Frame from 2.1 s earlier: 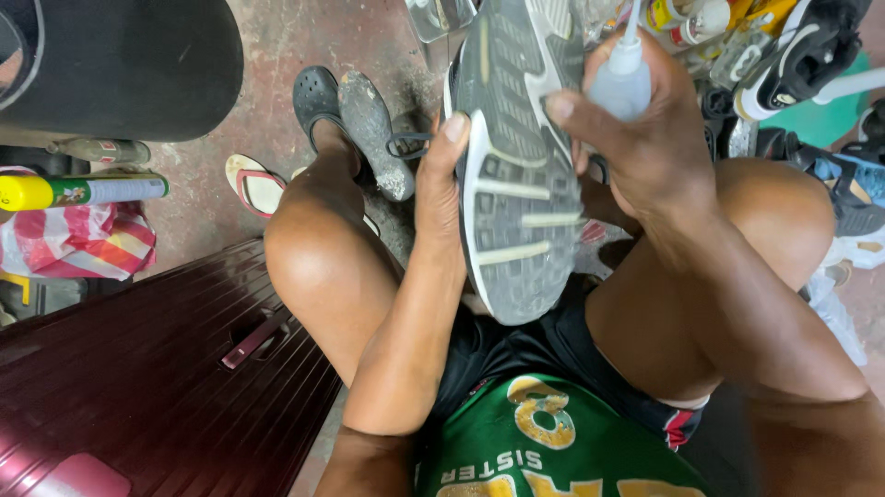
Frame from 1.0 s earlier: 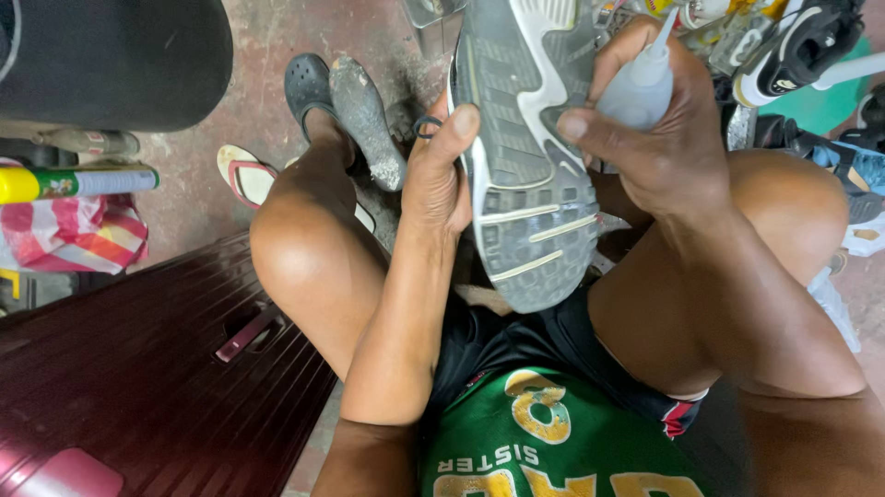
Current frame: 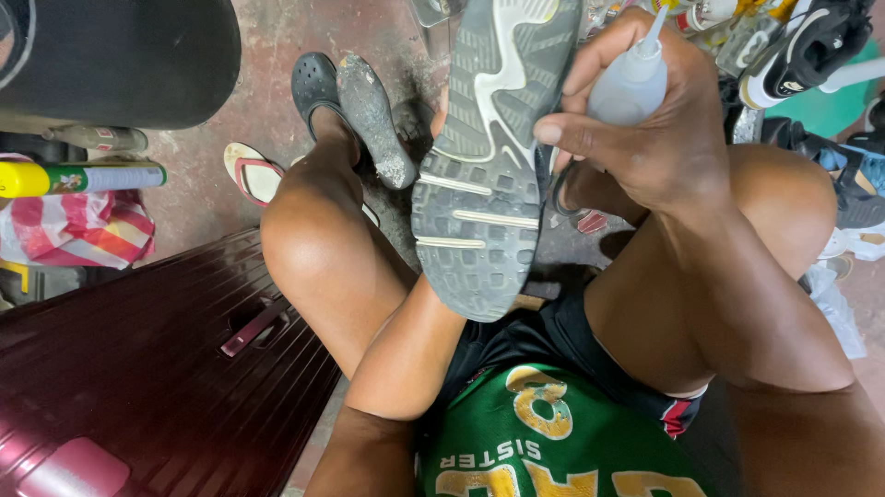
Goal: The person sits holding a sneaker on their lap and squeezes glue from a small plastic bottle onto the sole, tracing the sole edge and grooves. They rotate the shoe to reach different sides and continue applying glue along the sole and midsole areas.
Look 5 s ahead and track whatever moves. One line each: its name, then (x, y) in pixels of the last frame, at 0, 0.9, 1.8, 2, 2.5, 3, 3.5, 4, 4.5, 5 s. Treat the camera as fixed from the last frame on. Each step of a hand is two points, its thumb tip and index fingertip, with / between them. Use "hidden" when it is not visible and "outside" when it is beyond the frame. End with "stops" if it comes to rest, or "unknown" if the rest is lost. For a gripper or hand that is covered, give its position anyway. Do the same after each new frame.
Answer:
black and white sneaker with gray sole: (494, 145) (507, 135) (498, 128) (497, 125) (496, 127) (495, 128) (495, 126) (488, 134) (505, 150) (511, 152)
small translucent plastic glue bottle: (628, 86) (638, 85) (646, 103) (637, 100) (627, 100) (624, 103) (625, 107) (659, 87) (691, 80) (680, 86)
left hand: (436, 130)/(520, 114) (443, 109)/(477, 68) (414, 85)/(457, 61) (414, 80)/(457, 60) (415, 81)/(455, 57) (418, 82)/(456, 61) (415, 80)/(450, 54) (406, 83)/(454, 61) (430, 96)/(477, 83) (437, 97)/(481, 82)
right hand: (540, 126)/(584, 95) (574, 113)/(594, 108) (622, 121)/(657, 70) (616, 125)/(643, 73) (604, 119)/(628, 80) (600, 121)/(626, 84) (603, 119)/(626, 86) (632, 103)/(665, 51) (679, 90)/(697, 46) (660, 94)/(686, 38)

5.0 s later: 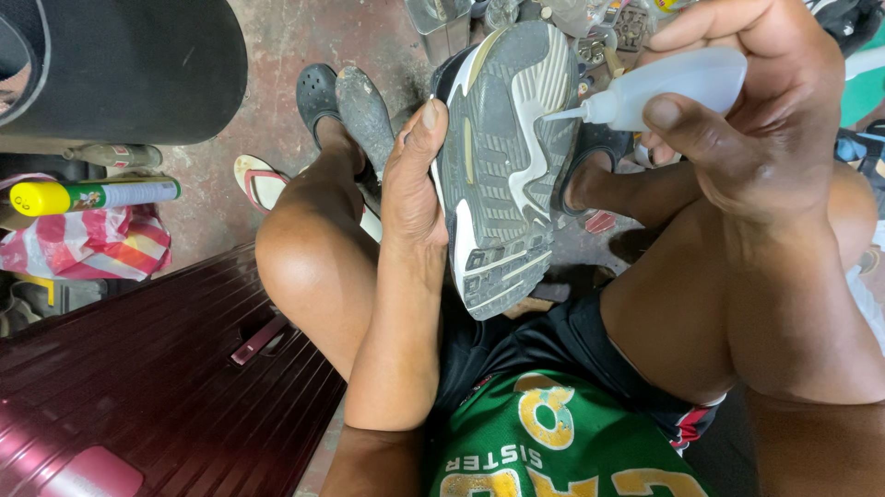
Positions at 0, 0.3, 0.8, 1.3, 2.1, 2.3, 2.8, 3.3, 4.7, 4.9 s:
black and white sneaker with gray sole: (505, 159) (504, 159) (504, 157) (505, 154) (511, 151) (512, 149) (509, 147) (510, 147) (491, 135) (488, 134)
small translucent plastic glue bottle: (669, 88) (665, 87) (668, 86) (673, 86) (630, 82) (620, 76) (620, 78) (608, 78) (589, 79) (584, 74)
left hand: (429, 107)/(473, 90) (429, 108)/(473, 91) (430, 109)/(474, 90) (434, 110)/(473, 89) (430, 104)/(476, 85) (435, 105)/(479, 86) (457, 127)/(480, 110) (438, 108)/(474, 88) (433, 89)/(459, 72) (431, 86)/(457, 69)
right hand: (649, 97)/(673, 39) (645, 98)/(668, 37) (640, 99)/(673, 51) (648, 108)/(678, 54) (580, 110)/(615, 79) (568, 106)/(599, 76) (563, 114)/(596, 82) (557, 109)/(585, 66) (546, 92)/(571, 72) (544, 82)/(566, 69)

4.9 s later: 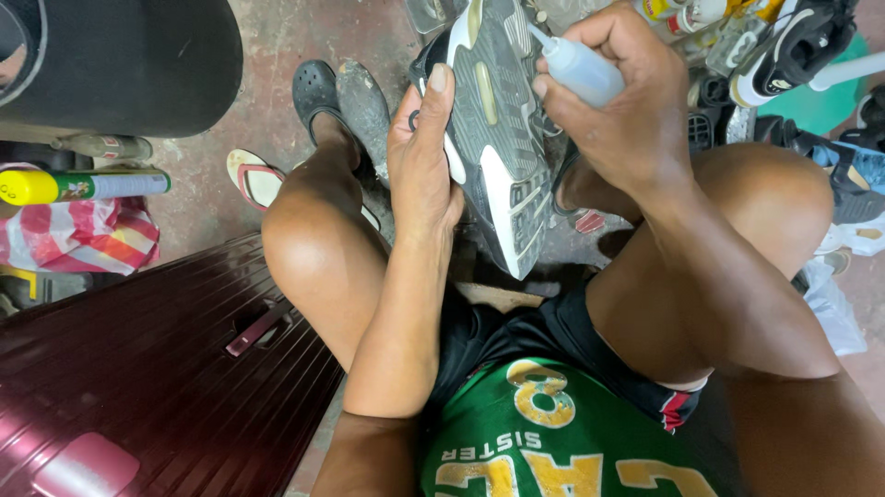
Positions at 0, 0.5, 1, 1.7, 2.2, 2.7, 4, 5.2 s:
black and white sneaker with gray sole: (489, 127) (483, 128) (489, 126) (495, 130) (493, 127) (505, 128) (476, 177) (490, 177)
small translucent plastic glue bottle: (582, 70) (581, 69) (577, 70) (611, 45) (610, 76) (612, 76) (697, 55) (649, 81)
left hand: (435, 80)/(460, 64) (441, 83)/(458, 70) (446, 84)/(461, 72) (414, 83)/(461, 69) (418, 88)/(459, 85) (437, 87)/(469, 105) (435, 72)/(469, 95) (452, 78)/(484, 97)
right hand: (544, 78)/(566, 65) (543, 82)/(565, 72) (547, 77)/(568, 66) (561, 64)/(575, 47) (562, 89)/(561, 65) (584, 100)/(573, 59) (684, 73)/(677, 56) (629, 95)/(641, 92)

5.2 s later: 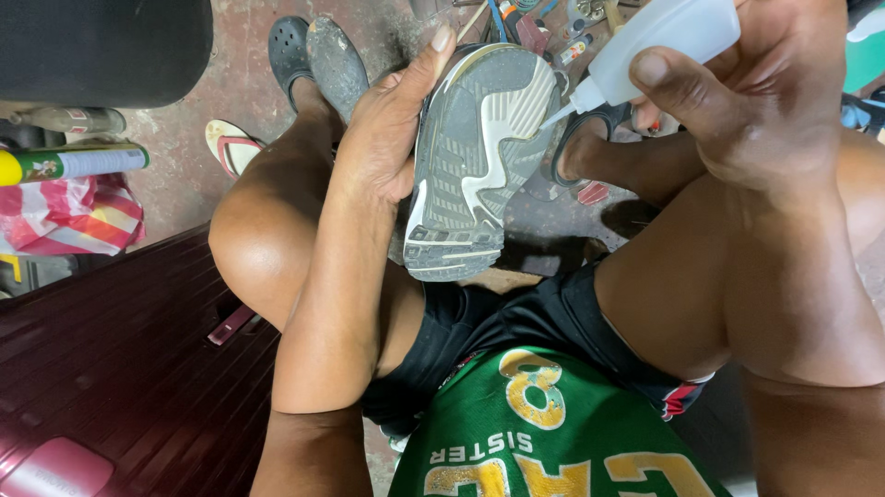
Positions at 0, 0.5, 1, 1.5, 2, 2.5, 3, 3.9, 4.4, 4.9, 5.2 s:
black and white sneaker with gray sole: (478, 156) (478, 157) (476, 151) (493, 166) (491, 146) (498, 135) (494, 138) (482, 154) (476, 154) (488, 140) (485, 126)
small translucent plastic glue bottle: (664, 41) (663, 41) (684, 13) (677, 27) (565, 68) (574, 48) (575, 39) (573, 66) (574, 80) (612, 45) (610, 55)
left hand: (431, 40)/(470, 62) (432, 40)/(469, 62) (430, 33)/(468, 58) (442, 81)/(479, 94) (423, 66)/(472, 78) (415, 59)/(481, 64) (405, 43)/(480, 50) (423, 48)/(479, 69) (429, 55)/(480, 73) (419, 37)/(472, 40) (424, 34)/(461, 65)
right hand: (638, 60)/(653, 56) (634, 64)/(648, 48) (674, 23)/(674, 34) (637, 26)/(635, 26) (536, 84)/(541, 47) (521, 93)/(539, 41) (534, 65)/(532, 22) (543, 90)/(538, 73) (540, 106)/(535, 82) (561, 69)/(556, 57) (557, 74)/(553, 65)

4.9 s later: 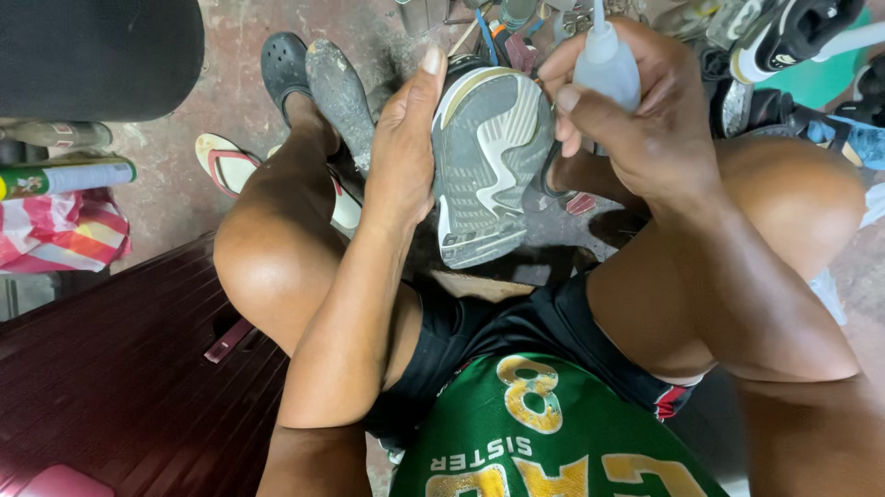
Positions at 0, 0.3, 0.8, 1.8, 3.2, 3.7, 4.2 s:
black and white sneaker with gray sole: (488, 157) (486, 144) (477, 138) (482, 131) (478, 129) (472, 124) (475, 98)
small translucent plastic glue bottle: (607, 72) (604, 80) (601, 78) (606, 79) (617, 77) (594, 87) (638, 30)
left hand: (423, 60)/(471, 63) (428, 59)/(462, 87) (433, 64)/(438, 112) (440, 63)/(448, 100) (423, 54)/(435, 84) (383, 39)/(435, 27) (367, 10)/outside
right hand: (560, 93)/(554, 82) (555, 97)/(551, 89) (549, 99)/(554, 99) (564, 103)/(558, 92) (578, 116)/(571, 94) (532, 119)/(548, 105) (587, 49)/(602, 25)

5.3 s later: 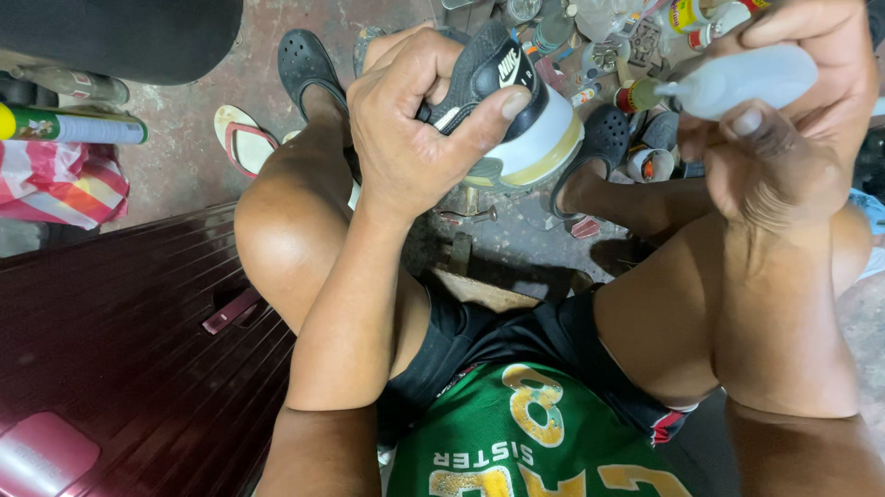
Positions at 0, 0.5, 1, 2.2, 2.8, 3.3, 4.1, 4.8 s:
black and white sneaker with gray sole: (477, 108) (463, 103) (453, 105) (459, 113) (459, 114) (454, 116) (455, 117) (493, 90)
small translucent plastic glue bottle: (744, 81) (716, 98) (679, 115) (634, 128) (637, 124) (657, 116) (655, 105) (651, 97)
left hand: (519, 101)/(470, 88) (513, 107)/(451, 87) (510, 91)/(456, 81) (534, 91)/(502, 51) (529, 93)/(489, 59) (512, 101)/(458, 80) (490, 104)/(444, 81) (500, 77)/(451, 74)
right hand: (740, 107)/(761, 60) (726, 117)/(739, 61) (666, 134)/(704, 71) (614, 146)/(650, 90) (617, 145)/(656, 88) (634, 131)/(667, 83) (632, 122)/(650, 91) (612, 124)/(628, 93)

